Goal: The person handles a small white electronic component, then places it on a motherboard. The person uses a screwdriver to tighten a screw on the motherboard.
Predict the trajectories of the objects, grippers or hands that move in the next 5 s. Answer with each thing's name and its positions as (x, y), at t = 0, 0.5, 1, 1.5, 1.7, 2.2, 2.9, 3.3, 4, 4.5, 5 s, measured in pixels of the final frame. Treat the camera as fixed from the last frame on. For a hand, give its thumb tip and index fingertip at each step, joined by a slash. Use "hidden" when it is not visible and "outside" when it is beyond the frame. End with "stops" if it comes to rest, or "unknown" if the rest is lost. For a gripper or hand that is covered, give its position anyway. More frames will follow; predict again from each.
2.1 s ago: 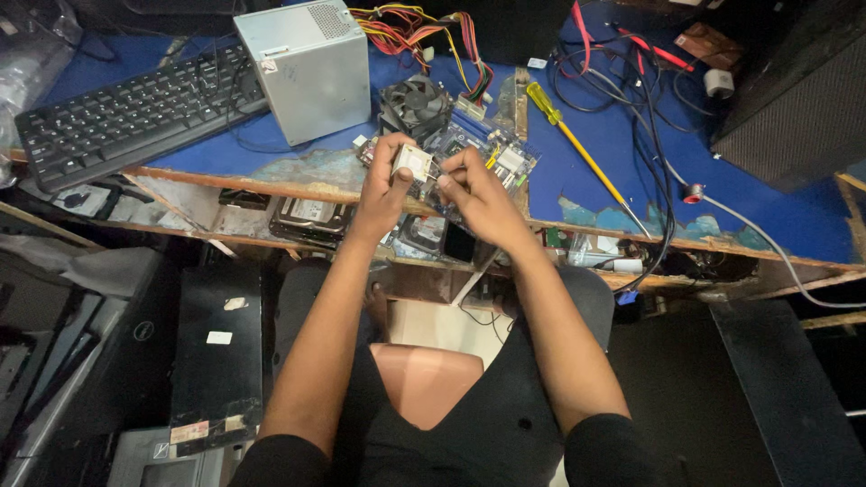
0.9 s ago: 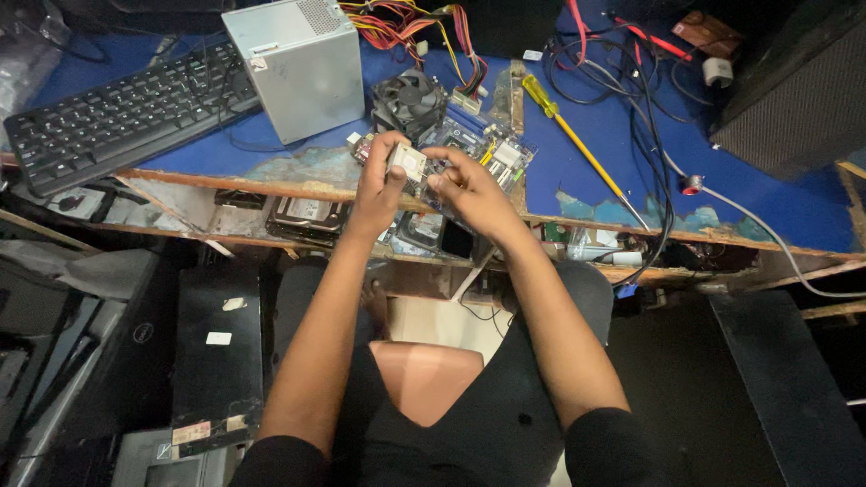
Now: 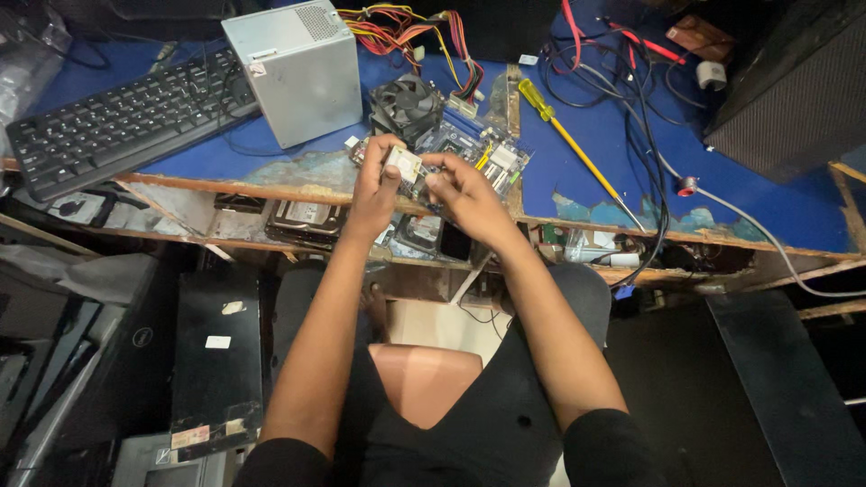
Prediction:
left hand: (393, 168)/(401, 147) (401, 170)/(404, 151) (403, 167)/(407, 151) (402, 169)/(409, 152) (405, 171)/(410, 153) (410, 175)/(412, 157) (410, 174)/(415, 157) (407, 173)/(412, 159) stops
right hand: (430, 179)/(420, 163) (429, 187)/(424, 171) (427, 188)/(424, 170) (429, 187)/(424, 172) (429, 190)/(427, 172) (432, 185)/(427, 173) (432, 188)/(428, 176) (429, 183)/(430, 178) (426, 182)/(429, 181) stops

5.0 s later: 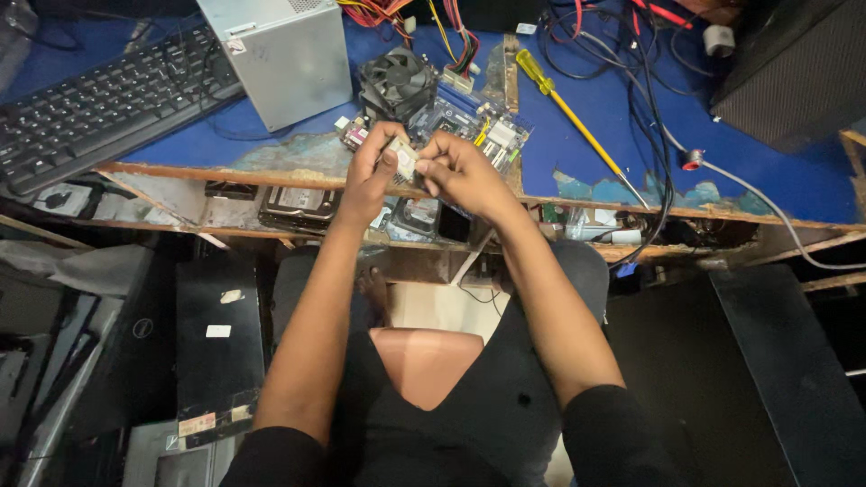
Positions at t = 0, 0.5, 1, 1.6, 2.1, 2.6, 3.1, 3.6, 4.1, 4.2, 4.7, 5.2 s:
small white-faced square heatsink: (402, 158) (396, 151) (399, 132) (394, 133) (384, 130) (388, 130) (396, 134) stops
thin metal tweezers: hidden hidden (432, 139) (425, 148) (412, 150) (422, 141) (428, 144) stops
left hand: (393, 151)/(404, 142) (402, 162)/(398, 125) (413, 159)/(391, 118) (409, 152)/(378, 129) (399, 146)/(366, 122) (403, 146)/(371, 121) (409, 152)/(378, 125) stops
right hand: (419, 165)/(423, 167) (418, 156)/(421, 160) (422, 150)/(421, 135) (423, 155)/(420, 171) (412, 161)/(420, 168) (418, 150)/(424, 140) (421, 145)/(421, 136) (428, 142)/(426, 134) (429, 141)/(429, 131) (429, 139)/(432, 128) (421, 149)/(420, 135) (426, 146)/(423, 135)

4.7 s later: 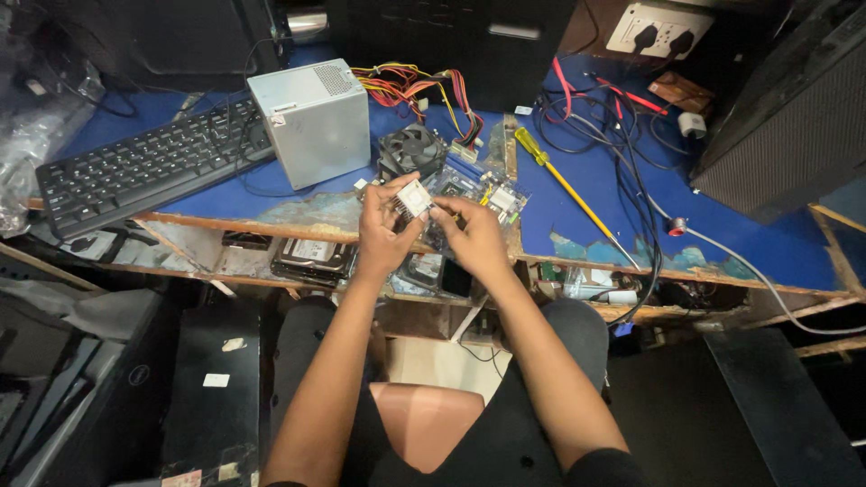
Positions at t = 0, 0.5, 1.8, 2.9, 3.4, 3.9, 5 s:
thin metal tweezers: (447, 211) (446, 208) (443, 207) (471, 190) hidden hidden hidden
right hand: (435, 212)/(434, 200) (439, 209)/(436, 200) (438, 211)/(432, 204) (468, 190)/(469, 181) (521, 183)/(517, 163) (548, 197)/(543, 171) (548, 199)/(539, 184)

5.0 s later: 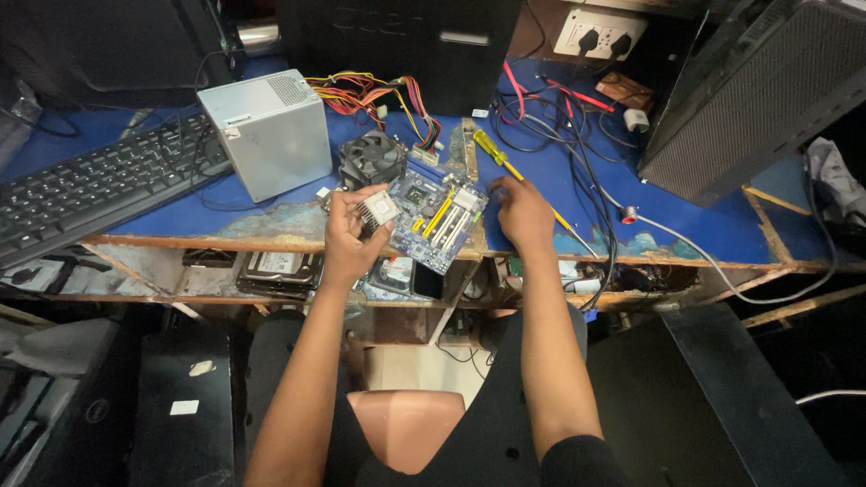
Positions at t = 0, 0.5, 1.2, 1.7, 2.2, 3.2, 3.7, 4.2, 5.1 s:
left hand: (390, 223)/(368, 203) (392, 224)/(370, 203) (386, 224)/(379, 189) (388, 223)/(376, 189) (386, 221)/(375, 188) (392, 229)/(385, 197) (394, 231)/(387, 198) (396, 233)/(390, 201) (392, 228)/(384, 195)
right hand: (504, 199)/(495, 185) (521, 203)/(514, 197) (416, 219)/(404, 203) (413, 219)/(403, 208) (415, 215)/(412, 199) (413, 228)/(407, 212) (414, 228)/(408, 213) (415, 220)/(411, 214) (416, 206)/(410, 202)

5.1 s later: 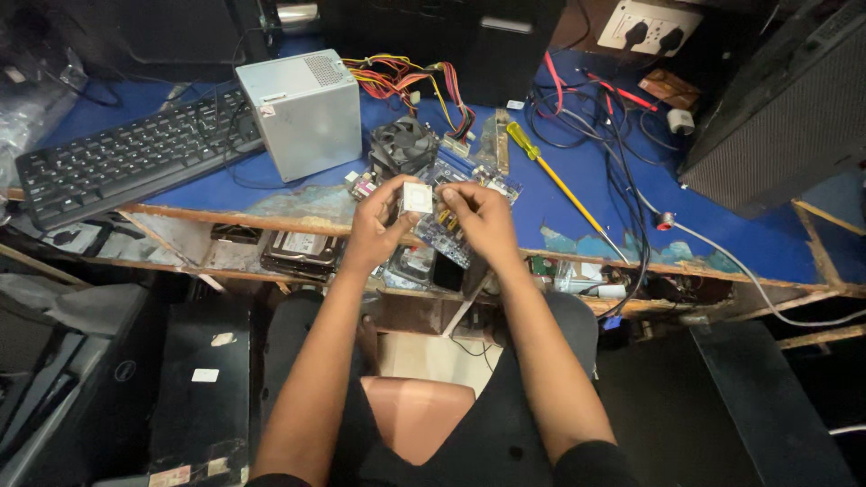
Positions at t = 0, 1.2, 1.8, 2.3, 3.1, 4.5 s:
right hand: (447, 193)/(441, 189) (444, 208)/(442, 193) (444, 203)/(444, 187) (444, 206)/(441, 191) (439, 205)/(439, 188) (549, 215)/(532, 177)

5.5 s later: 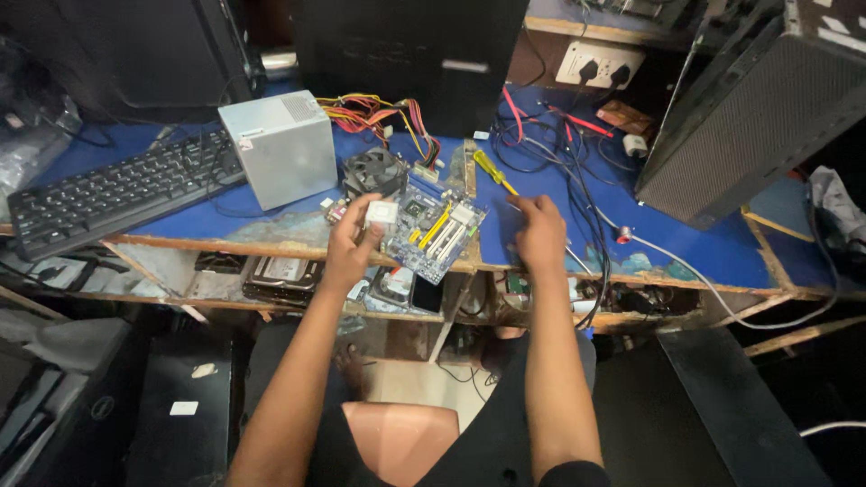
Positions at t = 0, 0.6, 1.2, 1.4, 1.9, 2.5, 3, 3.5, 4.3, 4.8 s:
small white-faced square heatsink: (382, 214) (389, 224) (498, 188) (481, 189) (445, 191) (427, 190) (441, 199) (435, 193) stops
blue motherboard with black fan: (410, 216) (410, 216) (410, 216) (410, 216) (410, 216) (393, 211) (404, 219) stops
left hand: (382, 224)/(379, 197) (389, 237)/(385, 213) (405, 255)/(387, 222) (443, 293)/(426, 257) (403, 260)/(394, 231) (353, 196)/(337, 165) (350, 206)/(343, 175) stops
right hand: (526, 232)/(512, 198) (408, 254)/(413, 207) (513, 172)/(502, 168) (476, 183)/(477, 177) (441, 192)/(445, 179) (429, 187)/(428, 179) (443, 195)/(441, 188) (440, 187)/(437, 181) (432, 193)/(433, 185) (437, 194)/(439, 192)

